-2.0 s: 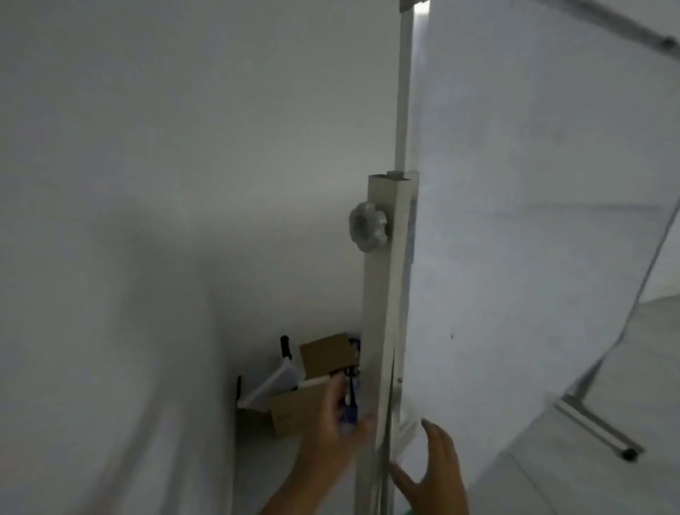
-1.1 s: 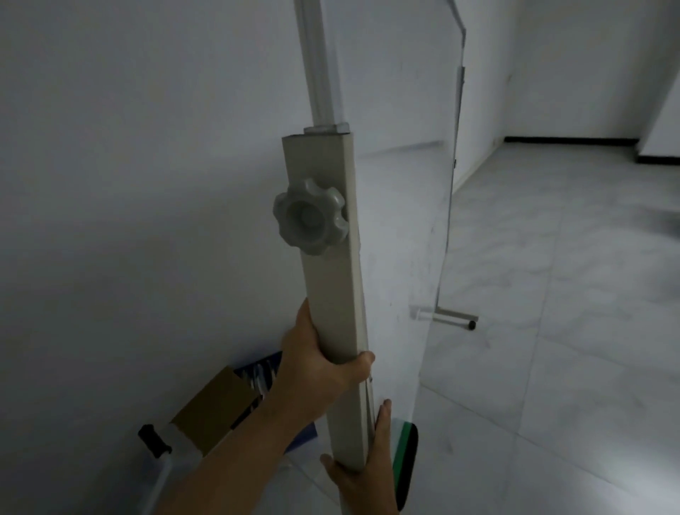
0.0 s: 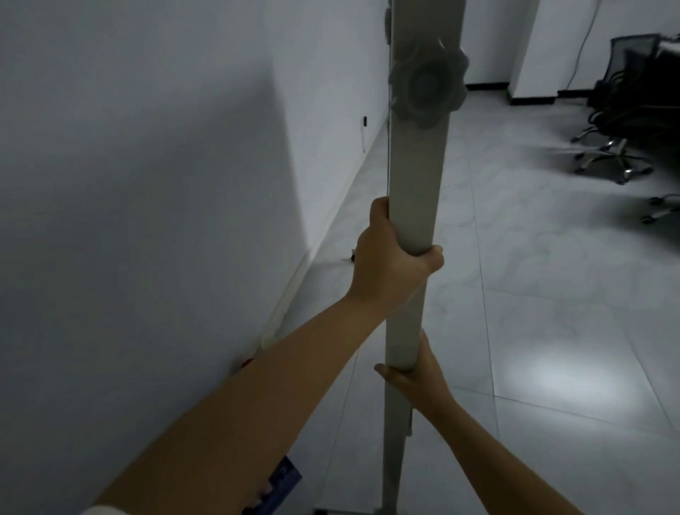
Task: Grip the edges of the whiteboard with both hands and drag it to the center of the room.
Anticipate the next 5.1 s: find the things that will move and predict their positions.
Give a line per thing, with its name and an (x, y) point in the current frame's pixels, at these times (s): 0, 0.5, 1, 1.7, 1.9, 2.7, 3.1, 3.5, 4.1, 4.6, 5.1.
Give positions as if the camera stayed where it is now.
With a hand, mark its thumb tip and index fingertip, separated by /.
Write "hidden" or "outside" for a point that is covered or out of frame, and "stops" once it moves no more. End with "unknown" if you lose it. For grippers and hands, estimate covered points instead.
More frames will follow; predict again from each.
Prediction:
wheeled whiteboard with metal stand: (416, 170) (400, 107) (348, 85) (338, 67) (343, 63) (365, 48) (376, 42) (388, 36) (401, 29) (415, 27) (420, 20)
left hand: (443, 242)/(407, 198) (428, 158)/(411, 130) (357, 119)/(340, 96) (339, 88)/(328, 70) (344, 81)/(334, 65) (363, 54)/(360, 50) (375, 47)/(373, 43) (385, 42)/(383, 36) (400, 34)/(397, 31) (411, 28)/(408, 23) (420, 24)/(418, 20)
right hand: (372, 366)/(407, 316) (377, 266)/(411, 235) (330, 206)/(362, 189) (322, 157)/(346, 148) (328, 152)/(350, 143) (349, 120)/(367, 113) (362, 104)/(376, 98) (372, 93)/(385, 89) (385, 83)/(397, 77) (397, 82)/(411, 76) (406, 57)/(417, 59)

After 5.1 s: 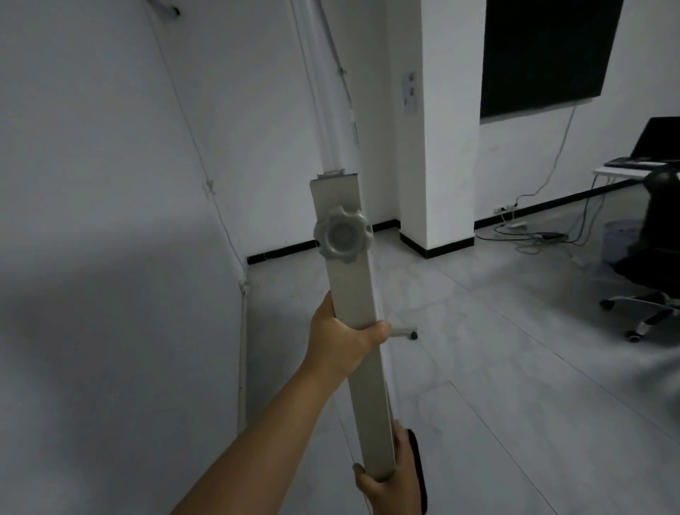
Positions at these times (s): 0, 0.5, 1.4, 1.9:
wheeled whiteboard with metal stand: (351, 260) (339, 203) (318, 172) (311, 163)
left hand: (388, 313)/(370, 297) (349, 224)/(333, 212) (324, 186)/(318, 178) (311, 173)/(305, 167)
right hand: (344, 472)/(385, 415) (329, 327)/(355, 308) (313, 248)/(331, 241) (305, 224)/(322, 219)

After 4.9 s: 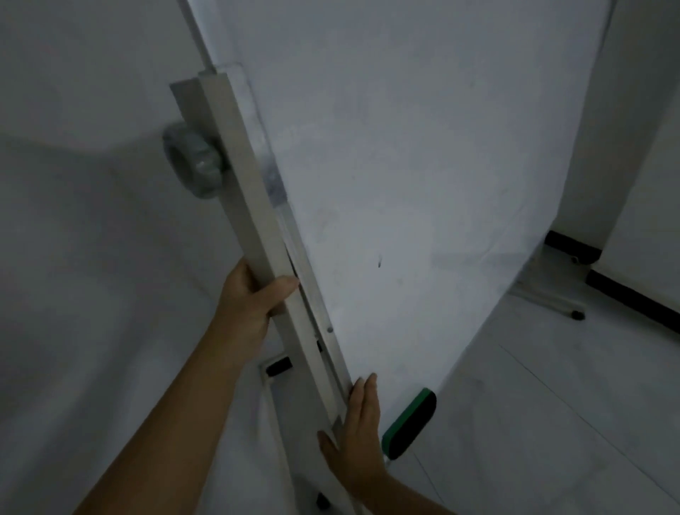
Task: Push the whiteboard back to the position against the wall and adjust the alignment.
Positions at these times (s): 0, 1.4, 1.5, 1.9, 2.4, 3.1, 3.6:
wheeled whiteboard with metal stand: (425, 170) (352, 335) (346, 343) (329, 357) (322, 258) (363, 118) (377, 135)
left hand: (309, 291)/(290, 259) (375, 476)/(323, 462) (358, 490)/(317, 475) outside/(284, 506) (294, 464)/(219, 464) outside outside
right hand: (313, 419)/(362, 367) (420, 399)/(405, 412) (414, 409)/(397, 420) (391, 434)/(383, 446) (383, 421)/(383, 392) outside outside

